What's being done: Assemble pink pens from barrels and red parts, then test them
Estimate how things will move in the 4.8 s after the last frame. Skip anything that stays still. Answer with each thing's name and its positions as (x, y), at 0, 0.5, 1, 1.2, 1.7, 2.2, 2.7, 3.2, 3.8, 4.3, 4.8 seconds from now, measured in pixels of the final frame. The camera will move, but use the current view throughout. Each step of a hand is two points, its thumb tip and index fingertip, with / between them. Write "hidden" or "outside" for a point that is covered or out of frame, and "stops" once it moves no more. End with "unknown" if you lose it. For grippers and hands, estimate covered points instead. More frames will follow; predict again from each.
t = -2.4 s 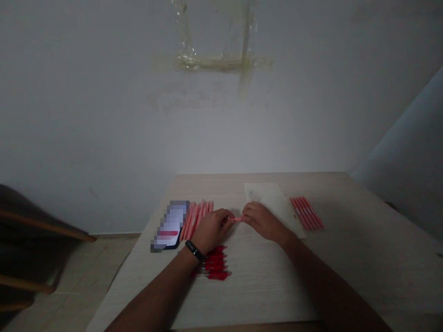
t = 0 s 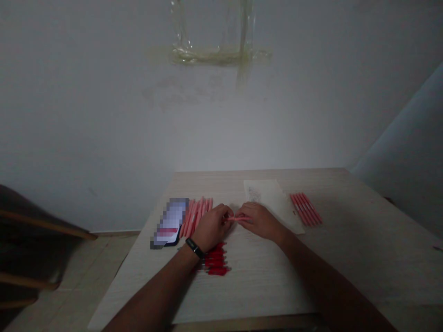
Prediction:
pink pen barrel with clip: (230, 219) (228, 218) (225, 214) (231, 218) (244, 225) (236, 226) stops
pink pen grip section: (242, 219) (244, 220) (252, 213) (252, 211) (251, 211) (251, 212) (245, 206) (238, 210) (236, 212) (239, 210) (243, 208)
thin white ink refill: hidden (235, 219) (239, 211) (240, 207) (240, 207) (239, 208) (236, 207) (233, 210) stops
left hand: (231, 220)/(232, 219) (230, 220)/(231, 217) (225, 216)/(228, 216) (229, 219)/(234, 220) (242, 226)/(246, 227) (232, 215)/(237, 205) (232, 210)/(236, 207) (231, 212)/(234, 212) (230, 215)/(233, 213) (226, 213)/(230, 213) (223, 210)/(226, 211)
right hand: (238, 221)/(239, 221) (242, 221)/(238, 223) (251, 214)/(247, 216) (252, 212)/(247, 212) (249, 213)/(246, 211) (249, 213)/(244, 211) (243, 207)/(239, 205) (237, 211)/(237, 210) (235, 214)/(234, 213) (239, 212)/(235, 210) (245, 210)/(237, 205)

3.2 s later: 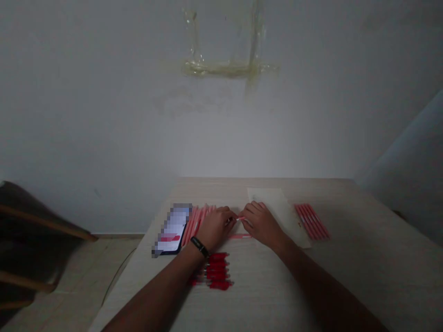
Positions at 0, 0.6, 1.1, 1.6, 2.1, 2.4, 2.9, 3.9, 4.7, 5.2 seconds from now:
pink pen grip section: (243, 219) (241, 221) (244, 219) (248, 217) (255, 214) (253, 217) (254, 219) (259, 216) (249, 221) (247, 221)
thin white ink refill: (237, 219) (234, 221) (236, 221) (237, 219) (236, 216) (238, 220) (238, 221) (241, 231) stops
left hand: (235, 220)/(239, 221) (234, 223)/(238, 222) (231, 222)/(235, 221) (228, 218)/(230, 219) (225, 217)/(227, 217) (227, 219)/(229, 220) (227, 221)/(229, 219) (232, 229)/(232, 231) (231, 228)/(233, 229) (224, 228)/(229, 230)
right hand: (242, 219)/(242, 219) (240, 223)/(239, 222) (244, 221)/(240, 218) (250, 219)/(242, 214) (254, 214)/(248, 212) (250, 217)/(248, 218) (249, 219)/(249, 220) (255, 216)/(256, 219) (247, 223)/(247, 224) (244, 224)/(245, 225)

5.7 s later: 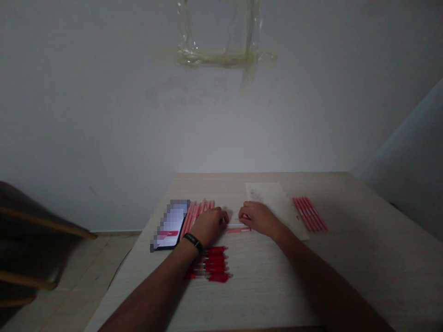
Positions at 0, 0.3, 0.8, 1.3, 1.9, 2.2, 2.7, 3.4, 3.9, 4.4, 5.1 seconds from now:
left hand: (223, 223)/(227, 225) (223, 223)/(227, 225) (226, 223)/(229, 221) (227, 221)/(229, 221) (233, 227)/(234, 227) (233, 228)/(235, 230) (232, 234)/(236, 231) stops
right hand: (242, 220)/(242, 220) (244, 218)/(241, 219) (245, 212)/(235, 204) (241, 213)/(234, 207) (247, 212)/(243, 207) (248, 211)/(248, 213) (248, 214)/(248, 215) (251, 231)/(249, 229) (249, 232)/(249, 230) (250, 232)/(250, 230) (248, 218)/(250, 218)

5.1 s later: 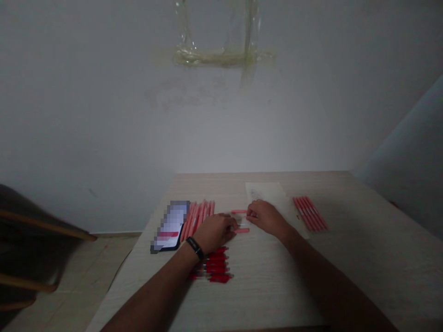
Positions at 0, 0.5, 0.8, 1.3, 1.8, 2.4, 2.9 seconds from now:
right hand: (248, 218)/(250, 218) (251, 215)/(253, 216) (254, 216)/(254, 215) (249, 219)/(251, 220) (252, 231)/(252, 230) (250, 232)/(251, 231) (248, 232)/(249, 230)

